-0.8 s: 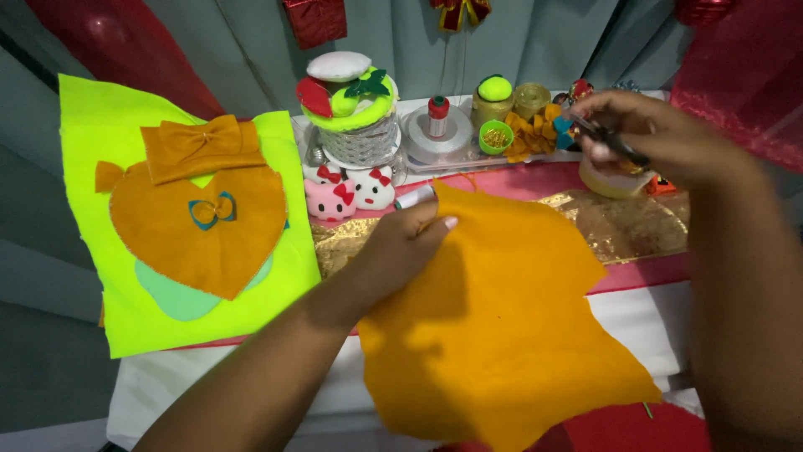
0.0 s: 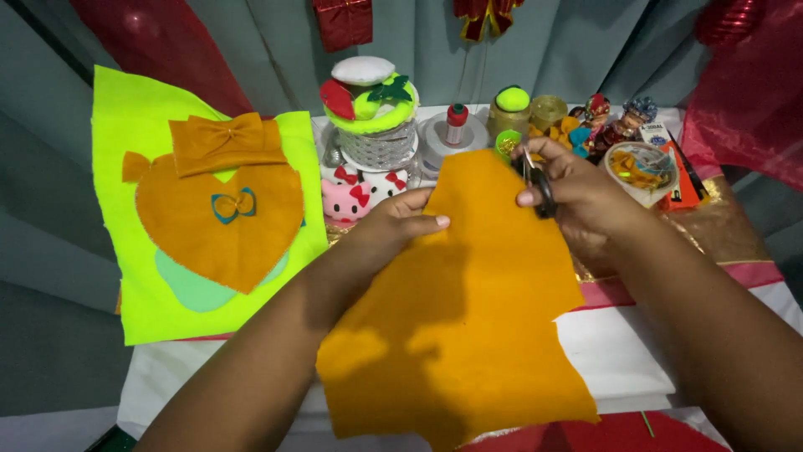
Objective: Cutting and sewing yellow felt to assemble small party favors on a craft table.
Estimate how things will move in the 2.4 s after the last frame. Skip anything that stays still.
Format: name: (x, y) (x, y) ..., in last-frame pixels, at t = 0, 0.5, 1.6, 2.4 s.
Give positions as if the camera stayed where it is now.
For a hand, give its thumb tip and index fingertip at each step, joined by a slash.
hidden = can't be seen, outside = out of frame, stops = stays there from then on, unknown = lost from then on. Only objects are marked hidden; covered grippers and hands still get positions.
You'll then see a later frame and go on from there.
large yellow felt sheet: (462, 308) (448, 311) (472, 298) (490, 304)
black-handled scissors: (537, 182) (539, 168) (557, 152) (582, 127)
left hand: (456, 226)/(468, 197) (430, 238)/(437, 227) (435, 222)/(453, 210) (461, 249)/(464, 226)
right hand: (518, 200)/(517, 147) (525, 182)/(540, 134) (536, 175)/(557, 125) (553, 159)/(569, 114)

